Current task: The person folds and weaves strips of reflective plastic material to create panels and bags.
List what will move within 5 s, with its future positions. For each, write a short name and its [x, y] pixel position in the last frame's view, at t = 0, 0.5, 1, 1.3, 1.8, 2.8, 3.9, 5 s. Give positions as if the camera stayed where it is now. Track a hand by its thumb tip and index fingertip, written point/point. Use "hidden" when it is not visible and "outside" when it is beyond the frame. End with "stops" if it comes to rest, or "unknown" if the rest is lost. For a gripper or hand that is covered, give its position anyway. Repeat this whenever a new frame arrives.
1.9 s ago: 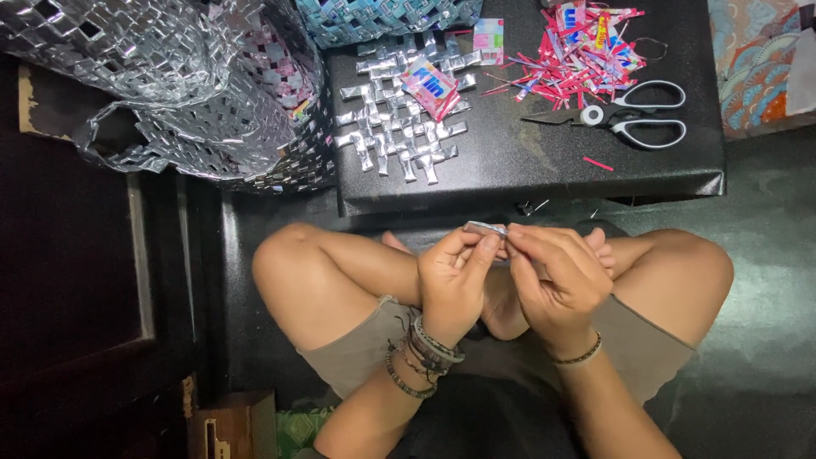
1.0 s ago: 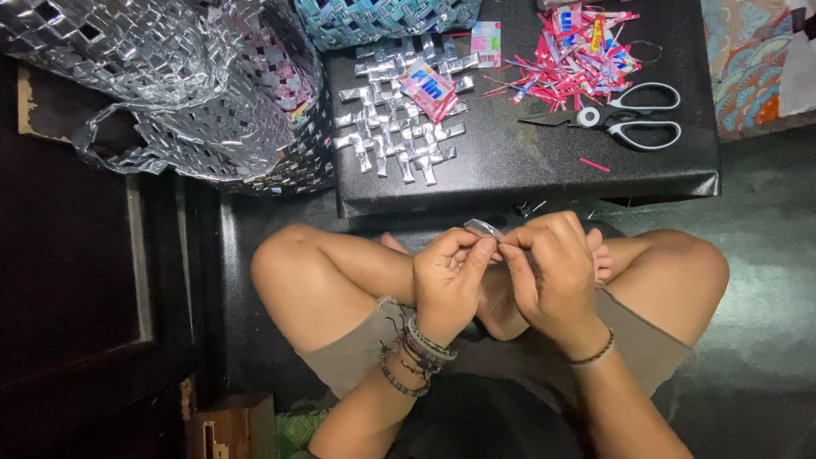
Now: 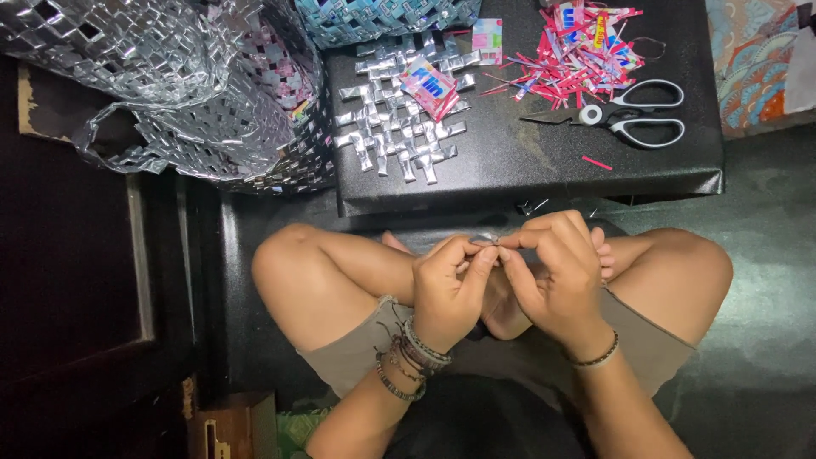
folded silver foil strip: [488, 240] [491, 227] [488, 227] [488, 229] [493, 234] [507, 233] [497, 234] [501, 241]
left hand: [492, 245]/[494, 260] [493, 232]/[496, 251] [501, 227]/[498, 236] [496, 227]/[492, 240] [469, 215]/[481, 247] [493, 235]/[495, 233] [496, 239]/[495, 247] [482, 227]/[483, 230]
right hand: [499, 244]/[501, 242] [511, 242]/[516, 225] [513, 235]/[511, 227] [508, 233]/[504, 241] [517, 235]/[514, 244] [531, 226]/[513, 221] [508, 252]/[510, 239] [512, 260]/[522, 244]

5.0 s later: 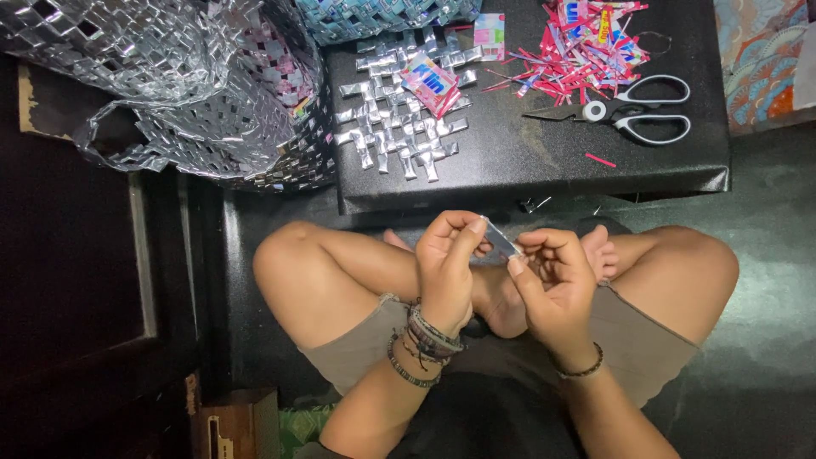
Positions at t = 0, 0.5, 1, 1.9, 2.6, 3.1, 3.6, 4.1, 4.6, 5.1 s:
folded silver foil strip: [501, 238] [501, 239] [507, 250] [508, 275] [496, 241] [499, 231] [490, 228] [479, 233] [483, 224] [493, 258]
left hand: [482, 225]/[483, 227] [480, 235]/[483, 224] [498, 256]/[498, 229] [483, 267]/[477, 268] [502, 256]/[504, 242] [487, 223]/[495, 234] [496, 229]/[498, 235] [448, 211]/[474, 240] [478, 223]/[482, 228] [494, 252]/[488, 251]
right hand: [512, 258]/[522, 242] [513, 246]/[513, 249] [521, 255]/[515, 256] [539, 295]/[532, 278] [529, 255]/[535, 253] [514, 228]/[508, 239] [510, 224]/[507, 238] [503, 225]/[500, 239] [502, 237]/[498, 245] [500, 259]/[498, 260]

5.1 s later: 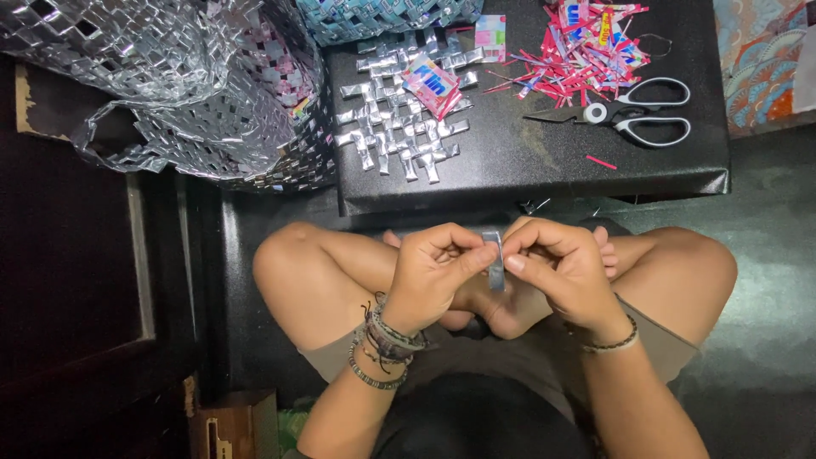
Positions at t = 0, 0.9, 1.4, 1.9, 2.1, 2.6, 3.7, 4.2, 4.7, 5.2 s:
folded silver foil strip: [495, 260] [502, 274] [504, 277] [507, 269] [496, 251] [496, 241] [508, 229] [499, 218] [489, 206] [478, 199]
left hand: [496, 253]/[490, 252] [503, 268]/[500, 260] [503, 271]/[502, 266] [505, 259]/[502, 261] [498, 245]/[491, 249] [509, 246]/[502, 252] [508, 226]/[535, 227] [497, 216]/[527, 225] [463, 173]/[496, 163] [462, 151]/[509, 191]
right hand: [502, 261]/[500, 261] [512, 267]/[510, 256] [509, 273]/[511, 258] [513, 258]/[512, 256] [502, 262]/[499, 260] [502, 264]/[506, 273] [520, 244]/[528, 240] [511, 239]/[502, 256] [489, 222]/[500, 245] [481, 212]/[488, 248]

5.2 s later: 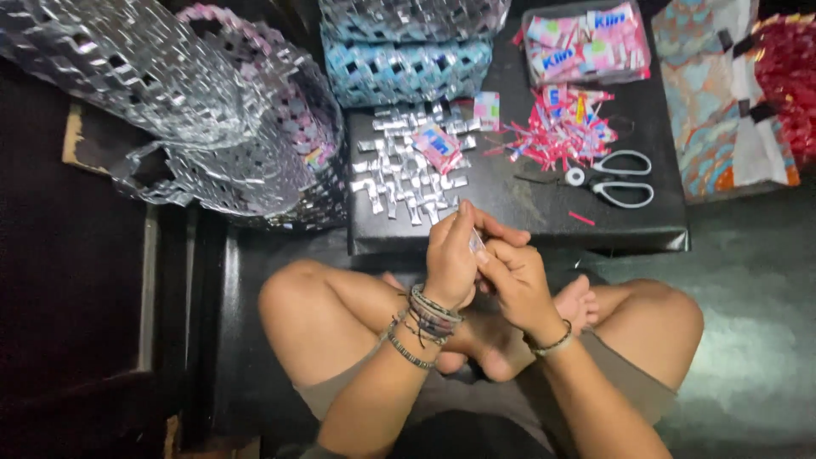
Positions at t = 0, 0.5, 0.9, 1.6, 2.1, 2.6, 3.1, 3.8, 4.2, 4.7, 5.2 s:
folded silver foil strip: [476, 240] [455, 141] outside hidden hidden hidden hidden hidden hidden hidden hidden
pink Klin wrapper with silver backing: [436, 145] [436, 145] [436, 145] [436, 145] [436, 145] [436, 145] [436, 145] [440, 124] [447, 129] stops
left hand: [463, 198]/[503, 234] [338, 145]/[359, 113] [378, 161]/[374, 131] [375, 159]/[370, 134] [404, 180]/[391, 148] [452, 205]/[432, 162] [437, 136]/[423, 108] [437, 136]/[417, 103] [430, 128]/[432, 118] [444, 132]/[440, 132] [445, 131]/[435, 150]
right hand: [477, 251]/[483, 284] [469, 165]/[476, 185] outside outside [461, 150]/[461, 137] [462, 168]/[469, 155] [437, 135]/[457, 114] [435, 143]/[450, 121] [434, 137]/[453, 113] [447, 128]/[462, 136] [450, 129]/[466, 151]

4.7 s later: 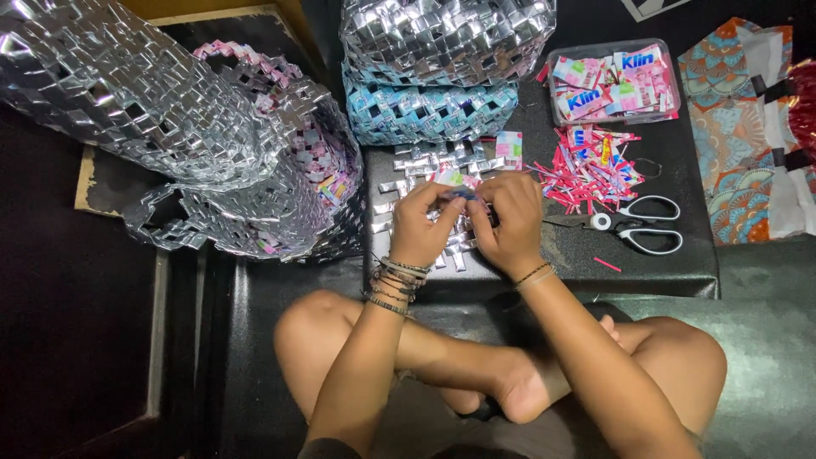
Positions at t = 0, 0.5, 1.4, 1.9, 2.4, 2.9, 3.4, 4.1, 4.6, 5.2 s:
pink Klin wrapper with silver backing: [464, 195] [465, 193] [462, 202] [462, 208] [466, 209] [463, 219] [465, 211] [476, 213] [483, 242] [487, 321]
left hand: [461, 198]/[456, 197] [462, 199]/[451, 216] [459, 194]/[453, 206] [461, 194]/[441, 222] [462, 200]/[451, 219] [457, 208]/[461, 210] [456, 202]/[457, 189] [477, 216]/[476, 222] [468, 233]/[479, 228] [467, 306]/[469, 322]
right hand: [464, 197]/[479, 204] [468, 199]/[482, 217] [466, 202]/[479, 222] [466, 203]/[472, 207] [477, 214]/[472, 231] [479, 213]/[472, 237] [448, 235]/[473, 222] [481, 213]/[487, 202] [491, 241]/[491, 240] [515, 304]/[505, 317]

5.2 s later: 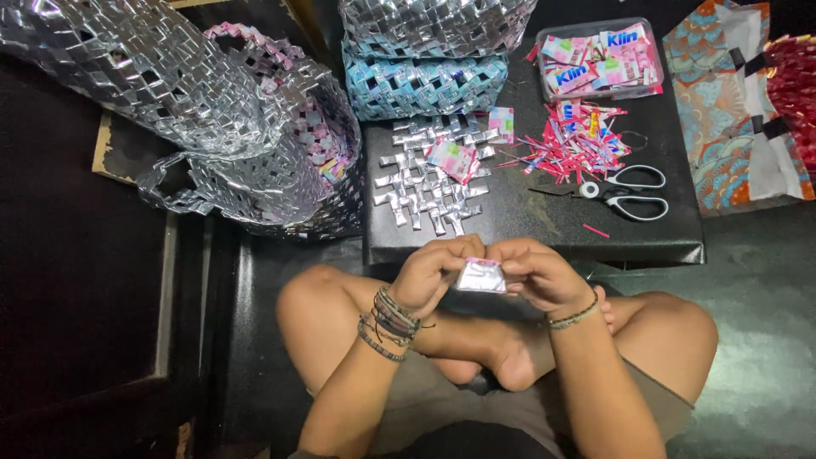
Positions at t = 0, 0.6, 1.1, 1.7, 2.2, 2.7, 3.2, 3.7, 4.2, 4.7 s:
pink Klin wrapper with silver backing: [482, 274] [478, 286] [482, 294] [486, 275] [505, 282] [613, 302] [643, 315] [732, 404] [767, 449] [740, 419]
left hand: [463, 260]/[465, 275] [472, 273]/[474, 290] [479, 277]/[478, 298] [464, 268]/[472, 270] [509, 284]/[522, 287] [622, 295]/[623, 320] [648, 318]/[652, 326] [773, 411]/[761, 429] outside [778, 433]/[768, 435]
right hand: [510, 263]/[501, 277] [491, 288]/[491, 277] [492, 300]/[489, 246] [510, 282]/[509, 241] [506, 297]/[514, 251] [603, 318]/[643, 273] [639, 329]/[699, 299] [704, 406]/[748, 390] outside [720, 444]/[804, 430]

